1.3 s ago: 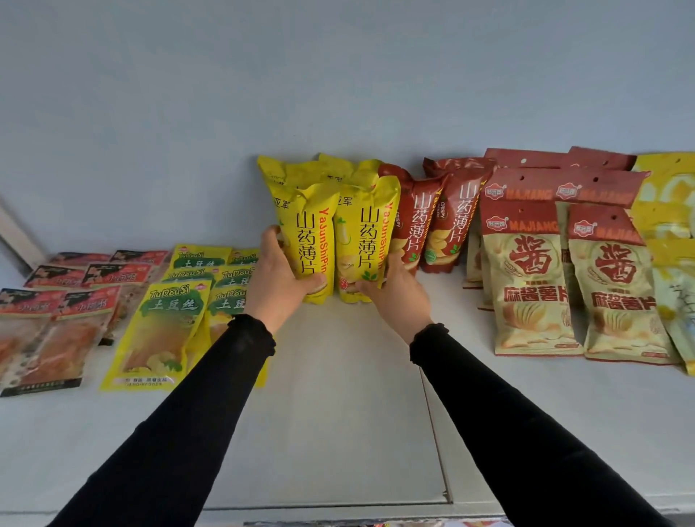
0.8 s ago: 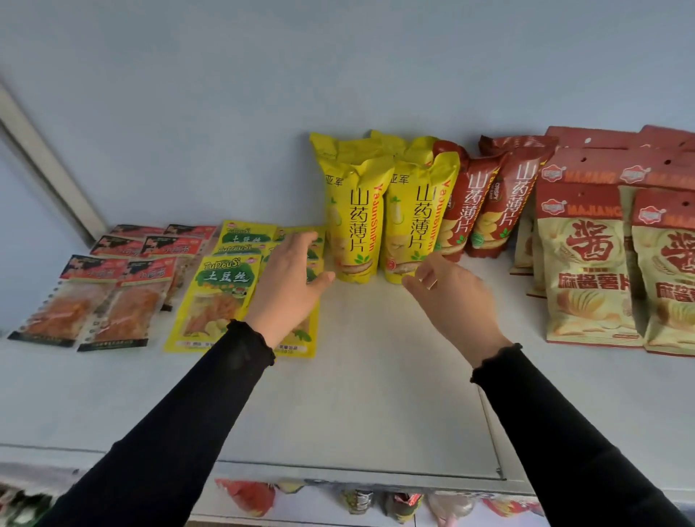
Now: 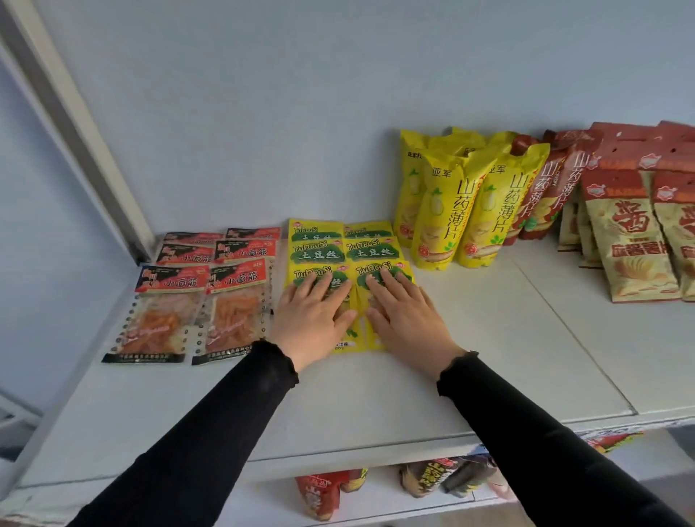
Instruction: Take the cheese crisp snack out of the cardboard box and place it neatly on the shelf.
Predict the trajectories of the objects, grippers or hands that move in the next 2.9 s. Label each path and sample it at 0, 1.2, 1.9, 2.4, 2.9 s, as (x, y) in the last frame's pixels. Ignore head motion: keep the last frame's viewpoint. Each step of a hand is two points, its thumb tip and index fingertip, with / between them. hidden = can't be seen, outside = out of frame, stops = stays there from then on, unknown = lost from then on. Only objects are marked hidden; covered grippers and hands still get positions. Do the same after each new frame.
left hand: (353, 307)/(349, 274) (338, 333)/(338, 291) (188, 306)/(192, 276) (183, 318)/(182, 287) (197, 287)/(198, 261)
right hand: (370, 306)/(369, 273) (372, 320)/(367, 290) (224, 317)/(225, 289) (218, 329)/(226, 301) (227, 291)/(237, 268)

